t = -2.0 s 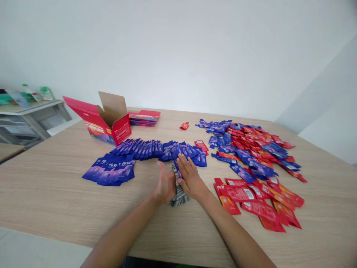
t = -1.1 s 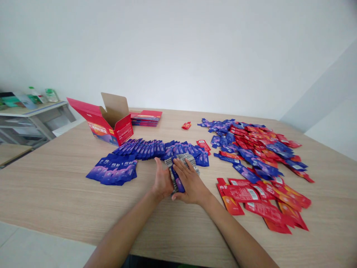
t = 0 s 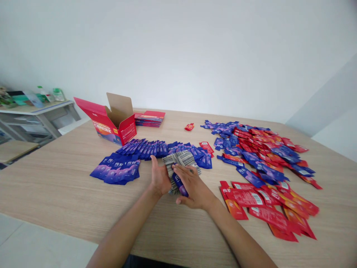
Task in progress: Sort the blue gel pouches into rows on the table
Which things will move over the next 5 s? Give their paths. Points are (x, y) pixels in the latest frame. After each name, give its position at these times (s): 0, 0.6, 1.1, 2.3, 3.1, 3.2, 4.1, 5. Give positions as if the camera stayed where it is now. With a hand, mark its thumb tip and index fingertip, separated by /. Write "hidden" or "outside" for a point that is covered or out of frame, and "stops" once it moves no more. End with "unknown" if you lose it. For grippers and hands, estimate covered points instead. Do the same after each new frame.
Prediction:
gray striped cloth: (181, 162) (183, 176) (189, 184) (192, 186) (195, 187) (195, 187) (194, 184) (187, 184)
blue gel pouch: (181, 185) (185, 189) (194, 186) (201, 172) (196, 170) (196, 169) (202, 163) (186, 167)
left hand: (155, 155)/(180, 155) (168, 160)/(192, 163) (190, 176)/(201, 176) (197, 177)/(195, 177) (191, 171)/(189, 173) unknown
right hand: (174, 204)/(172, 169) (178, 181)/(180, 163) (196, 167)/(197, 155) (202, 157)/(202, 164) (200, 168)/(194, 162) (197, 166)/(197, 164) (201, 158)/(201, 155) (192, 176)/(182, 164)

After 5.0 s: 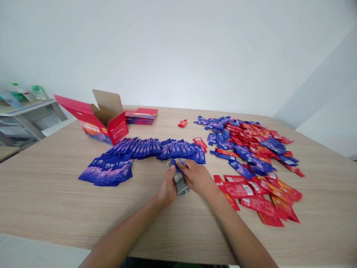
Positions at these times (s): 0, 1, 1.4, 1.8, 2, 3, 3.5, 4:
gray striped cloth: (181, 182) (177, 171) (179, 164) (178, 164) (181, 163) (177, 173) (175, 178) (178, 181)
blue gel pouch: (180, 165) (175, 173) (174, 173) (174, 173) (179, 177) (185, 179) (189, 178) (188, 165)
left hand: (177, 164)/(184, 165) (169, 161)/(179, 161) (166, 160)/(179, 161) (167, 160)/(179, 162) (173, 162)/(183, 165) unknown
right hand: (186, 173)/(175, 161) (177, 177)/(170, 172) (174, 177)/(170, 168) (174, 177)/(171, 169) (177, 174)/(176, 166) (181, 174)/(180, 166) (187, 166)/(184, 160) (188, 158)/(191, 151)

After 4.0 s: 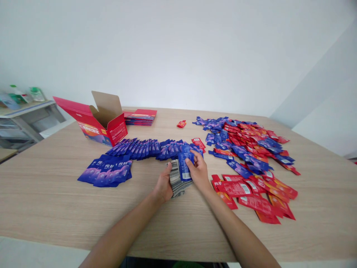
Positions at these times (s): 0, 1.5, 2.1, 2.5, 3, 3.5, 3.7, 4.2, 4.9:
gray striped cloth: (177, 180) (176, 174) (178, 187) (177, 188) (169, 178) (178, 186) (178, 186) (180, 165) (176, 182)
blue gel pouch: (186, 165) (172, 178) (180, 170) (179, 168) (174, 170) (181, 165) (182, 164) (174, 175) (180, 173)
left hand: (173, 162)/(184, 164) (168, 164)/(179, 165) (172, 164)/(185, 167) (172, 164)/(184, 164) (158, 157)/(175, 156) (167, 161)/(185, 163) (167, 163)/(187, 166) (153, 160)/(178, 160) (161, 161)/(186, 164)
right hand: (187, 158)/(189, 151) (177, 178)/(172, 173) (177, 164)/(184, 155) (177, 167)/(177, 158) (172, 177)/(168, 165) (179, 169)/(176, 157) (179, 167)/(178, 155) (166, 191)/(168, 167) (177, 171)/(177, 161)

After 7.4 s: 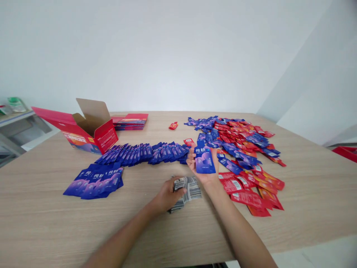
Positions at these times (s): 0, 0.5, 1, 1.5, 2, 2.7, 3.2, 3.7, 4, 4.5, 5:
gray striped cloth: (186, 191) (179, 195) (179, 195) (179, 195) (179, 195) (164, 187) (162, 188) (161, 192) (161, 190) (162, 189) (172, 182)
blue gel pouch: (204, 159) (189, 168) (181, 166) (184, 169) (186, 157) (169, 170) (164, 175) (165, 177) (164, 175) (167, 179) (191, 162)
left hand: (188, 189)/(187, 181) (183, 182)/(182, 179) (180, 177)/(179, 183) (180, 177)/(178, 184) (174, 176)/(170, 171) (157, 161)/(166, 165) (162, 164)/(162, 168) (165, 166)/(160, 171) (160, 163)/(161, 167) (155, 163)/(165, 164) (163, 166)/(170, 168)
right hand: (215, 147)/(192, 147) (197, 151)/(179, 153) (189, 157)/(187, 167) (190, 153)/(191, 160) (186, 156)/(180, 157) (167, 178)/(164, 161) (161, 183)/(160, 167) (162, 185)/(162, 171) (162, 184)/(160, 168) (164, 186)/(161, 173) (191, 162)/(181, 158)

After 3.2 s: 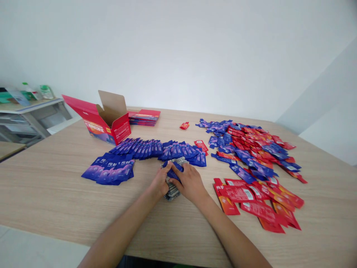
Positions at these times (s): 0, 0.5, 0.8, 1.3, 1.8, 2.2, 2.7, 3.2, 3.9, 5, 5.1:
gray striped cloth: (173, 185) (172, 187) (172, 186) (172, 185) (184, 180) (187, 193) stops
blue gel pouch: (174, 172) (174, 174) (174, 173) (176, 176) (207, 163) (208, 165) (194, 164) (191, 164) (184, 169) (161, 163) (147, 162)
left hand: (172, 162)/(172, 165) (175, 164)/(170, 168) (171, 160)/(171, 164) (166, 160)/(175, 162) (173, 163)/(180, 166) (190, 178)/(188, 174) (188, 173)/(187, 177) (184, 169)/(183, 175) (179, 165)/(176, 171) (158, 157)/(156, 158) (146, 156)/(144, 159)
right hand: (170, 179)/(170, 164) (171, 181)/(172, 168) (171, 180)/(170, 165) (173, 183)/(171, 170) (205, 163)/(194, 158) (213, 154)/(197, 161) (197, 159)/(195, 167) (196, 157)/(193, 167) (190, 159)/(187, 168) (188, 159)/(182, 162) (190, 158)/(186, 160)

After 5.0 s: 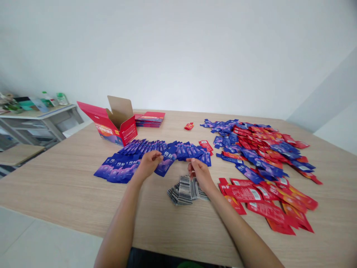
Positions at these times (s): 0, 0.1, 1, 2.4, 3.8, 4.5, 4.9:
gray striped cloth: (187, 191) (187, 191) (187, 191) (187, 191) (200, 197) (183, 174) (177, 180)
blue gel pouch: (166, 162) (153, 161) (137, 168) (142, 177) (141, 172) stops
blue gel pouch: (229, 159) (229, 159) (229, 159) hidden (225, 167) (213, 156) (183, 170)
left hand: (163, 157)/(161, 158) (152, 156)/(150, 159) (132, 160)/(126, 159) (147, 173)/(151, 168) (197, 198)/(193, 196) (170, 158)/(181, 159) (169, 158)/(182, 160)
right hand: (192, 159)/(187, 162) (194, 157)/(191, 160) (229, 163)/(227, 160) unknown

